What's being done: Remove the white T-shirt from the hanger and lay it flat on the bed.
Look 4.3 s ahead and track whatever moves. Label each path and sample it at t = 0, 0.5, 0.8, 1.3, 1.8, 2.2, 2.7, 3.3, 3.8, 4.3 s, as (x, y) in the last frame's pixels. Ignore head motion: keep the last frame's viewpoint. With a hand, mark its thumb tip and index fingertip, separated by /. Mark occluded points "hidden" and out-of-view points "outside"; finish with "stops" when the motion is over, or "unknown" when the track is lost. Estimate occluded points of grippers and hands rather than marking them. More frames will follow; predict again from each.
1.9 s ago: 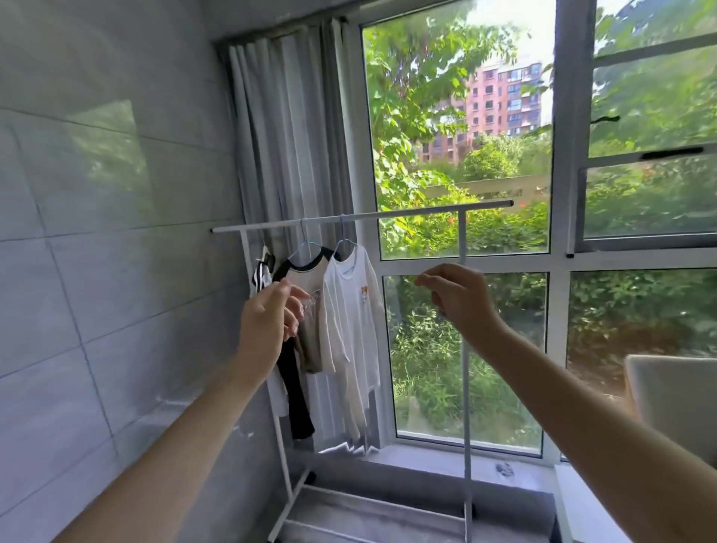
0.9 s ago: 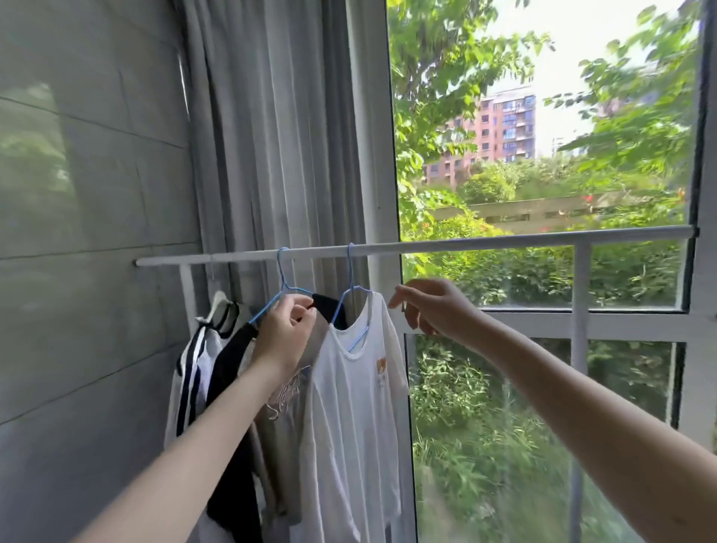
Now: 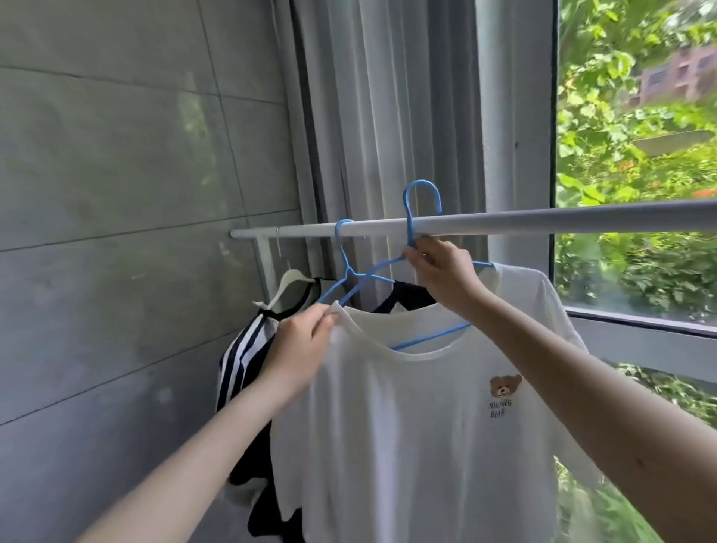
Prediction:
white T-shirt with bear print: (420, 425) (373, 463) outside outside hidden hidden hidden hidden hidden hidden
blue plastic hanger: (414, 293) (347, 319) (228, 387) hidden hidden hidden hidden hidden hidden hidden
left hand: (332, 312)/(334, 327) (249, 347)/(239, 374) (59, 452)/(52, 481) unknown
right hand: (409, 247)/(409, 263) (328, 267)/(343, 290) (177, 324)/(212, 363) unknown

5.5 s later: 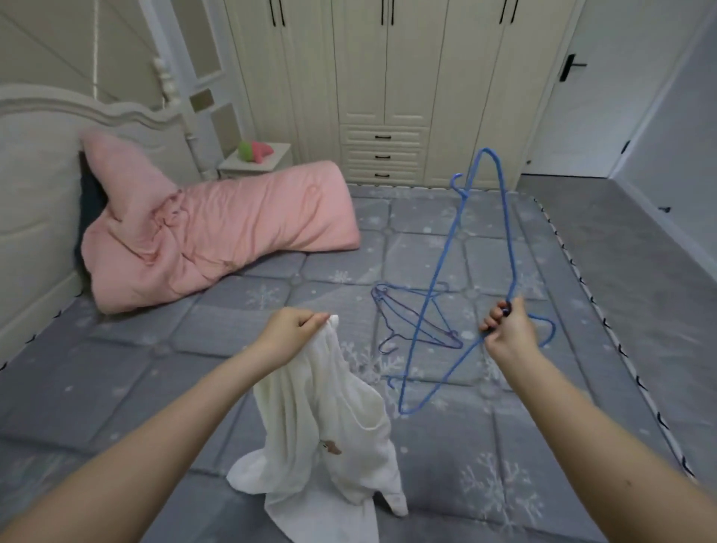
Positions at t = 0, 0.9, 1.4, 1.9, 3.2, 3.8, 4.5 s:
white T-shirt with bear print: (325, 442) (342, 382) (342, 380) (337, 377) hidden hidden hidden
blue plastic hanger: (470, 289) (436, 325) (434, 306) stops
left hand: (323, 312)/(304, 328) (340, 294)/(331, 309) (341, 295)/(332, 311) (338, 294)/(337, 302) outside unknown
right hand: (515, 297)/(501, 308) (427, 279)/(424, 293) (406, 301)/(418, 309) (365, 355)/(352, 327) (486, 330)/(467, 358) unknown

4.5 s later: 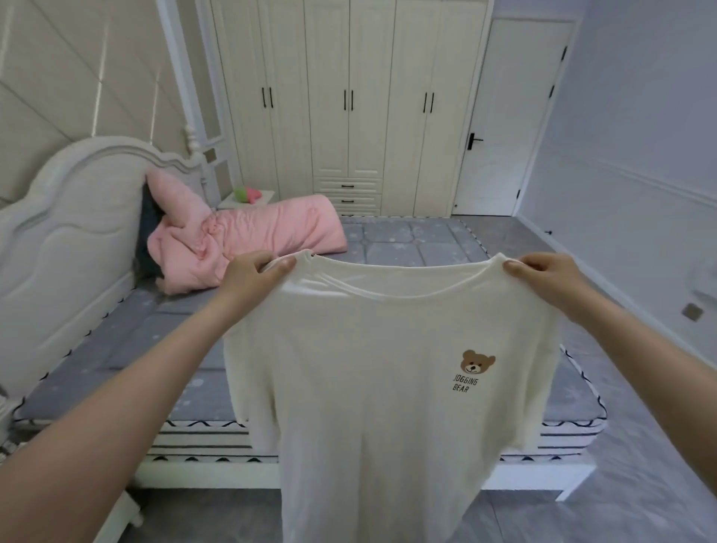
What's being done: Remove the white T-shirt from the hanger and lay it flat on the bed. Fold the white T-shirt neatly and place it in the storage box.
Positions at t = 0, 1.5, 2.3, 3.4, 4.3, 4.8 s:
white T-shirt with bear print: (387, 420) (376, 317) (374, 338) (380, 340) stops
left hand: (289, 259)/(267, 277) (338, 273)/(331, 280) (348, 300)/(344, 299) (422, 341)/(415, 324) (422, 342)/(415, 325) (430, 323)/(429, 320)
right hand: (505, 262)/(505, 274) (412, 272)/(413, 276) (420, 303)/(423, 307) (444, 324)/(443, 326) (450, 321)/(454, 319) (465, 343)/(466, 347)

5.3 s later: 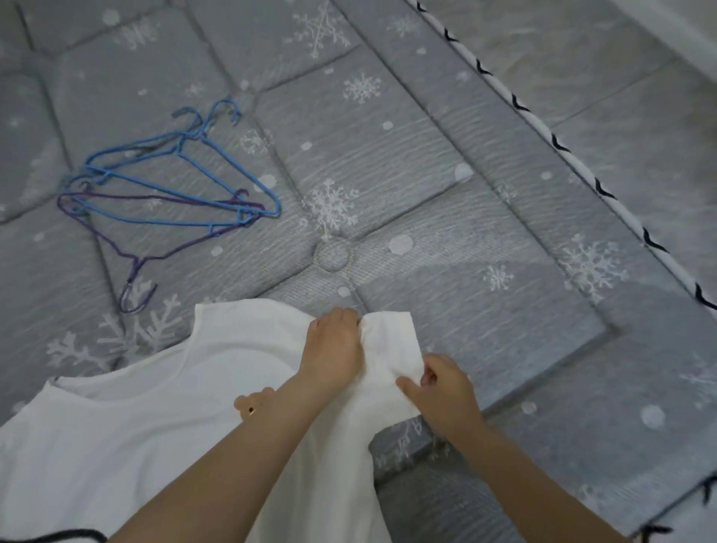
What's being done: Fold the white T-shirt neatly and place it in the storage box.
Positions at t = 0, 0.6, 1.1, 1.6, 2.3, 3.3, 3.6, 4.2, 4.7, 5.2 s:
white T-shirt with bear print: (190, 476) (206, 463) (171, 499) (139, 538) (161, 519) (157, 506) (166, 516) (165, 541) outside outside
left hand: (352, 335)/(356, 325) (379, 309)/(404, 294) (337, 325)/(342, 330) (209, 361)/(211, 380) (172, 411)/(202, 394) (257, 332)/(247, 322) (218, 396)/(205, 386) (112, 425)/(107, 422) outside outside
right hand: (398, 380)/(419, 387) (411, 385)/(423, 377) (373, 405)/(404, 402) (228, 500)/(234, 459) (288, 387)/(303, 377) (331, 392)/(338, 408) (305, 435)/(331, 431) (284, 420)/(300, 415) (42, 513)/(37, 508) outside

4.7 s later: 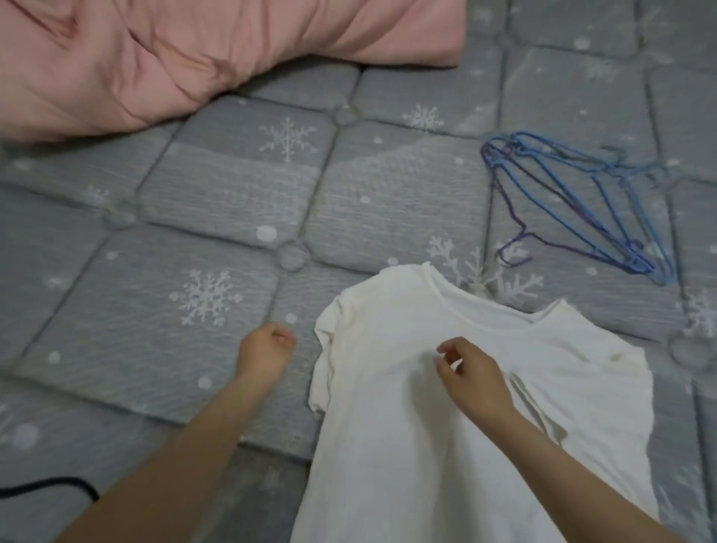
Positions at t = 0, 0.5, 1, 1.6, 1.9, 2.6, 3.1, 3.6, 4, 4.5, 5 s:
white T-shirt with bear print: (459, 442) (423, 424) (400, 422) (404, 422) (399, 423) (449, 446) (471, 452) (477, 448) (477, 439) (475, 424) (484, 405)
left hand: (288, 337)/(289, 339) (320, 395)/(308, 394) (264, 354)/(261, 350) (273, 363)/(252, 365) (253, 362)/(256, 370) (336, 396)/(339, 390) (365, 407)/(380, 376) (397, 410)/(405, 379) (429, 394)/(424, 380) (418, 272)/(416, 253) (416, 254)/(415, 257)
right hand: (436, 358)/(436, 353) (325, 320)/(318, 297) (331, 287)/(328, 284) (302, 318)/(301, 282) (289, 306)/(285, 304) (385, 276)/(385, 306) (424, 344)/(438, 359) (452, 334)/(453, 324) (496, 340)/(489, 334) (572, 350)/(586, 319) (595, 313)/(601, 309)

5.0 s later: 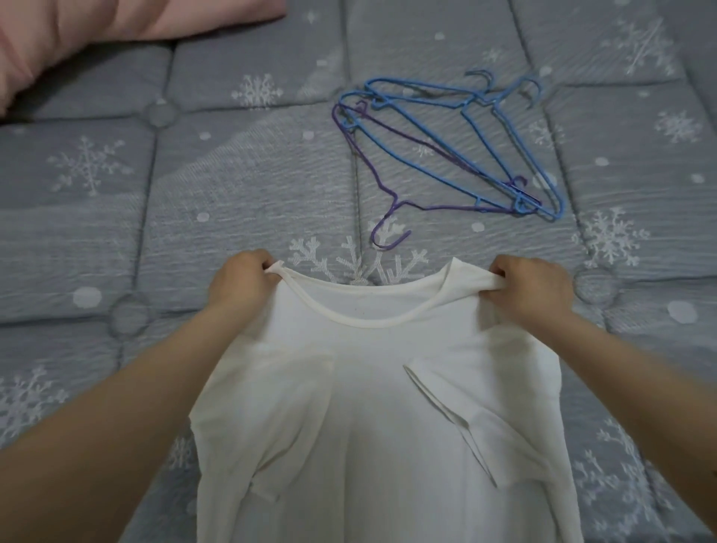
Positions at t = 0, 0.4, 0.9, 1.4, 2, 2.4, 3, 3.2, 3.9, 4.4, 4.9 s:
white T-shirt with bear print: (383, 431) (377, 378) (374, 420) (378, 502) outside outside outside outside outside outside outside
left hand: (273, 269)/(273, 273) (238, 200)/(242, 203) (227, 233)/(223, 233) (213, 307)/(206, 306) outside outside outside outside outside outside outside
right hand: (488, 279)/(494, 273) (500, 201)/(508, 194) (501, 254)/(525, 241) (517, 321)/(539, 307) outside outside outside outside outside outside outside

